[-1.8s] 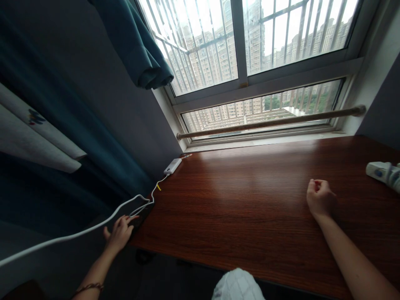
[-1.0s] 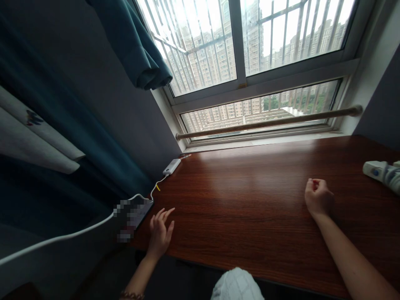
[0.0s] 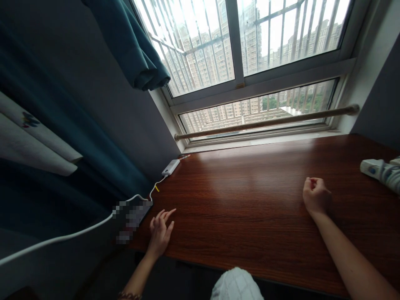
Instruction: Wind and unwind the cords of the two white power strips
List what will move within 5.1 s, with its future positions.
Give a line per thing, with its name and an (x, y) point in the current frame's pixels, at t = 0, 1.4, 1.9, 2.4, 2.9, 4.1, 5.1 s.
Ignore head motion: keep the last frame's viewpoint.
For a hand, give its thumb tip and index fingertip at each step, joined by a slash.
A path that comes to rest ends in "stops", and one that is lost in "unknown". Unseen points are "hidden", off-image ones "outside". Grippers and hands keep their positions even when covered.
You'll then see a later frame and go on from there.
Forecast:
right hand: (308, 180)/(309, 181) (308, 180)/(310, 180) (308, 180)/(310, 180) (308, 180)/(310, 180) (307, 181)/(309, 181) (298, 178)/(297, 179) (298, 180)/(300, 180)

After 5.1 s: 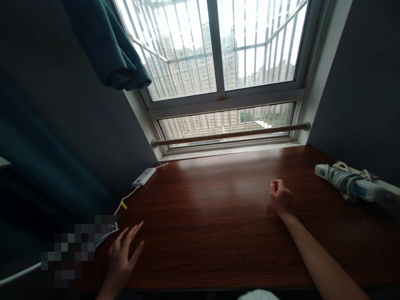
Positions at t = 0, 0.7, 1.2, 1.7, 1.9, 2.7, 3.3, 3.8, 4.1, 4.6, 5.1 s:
left hand: (141, 242)/(139, 225) (140, 242)/(139, 226) (140, 242)/(139, 226) (139, 242)/(138, 226) (139, 241)/(138, 226) (137, 243)/(131, 235) unknown

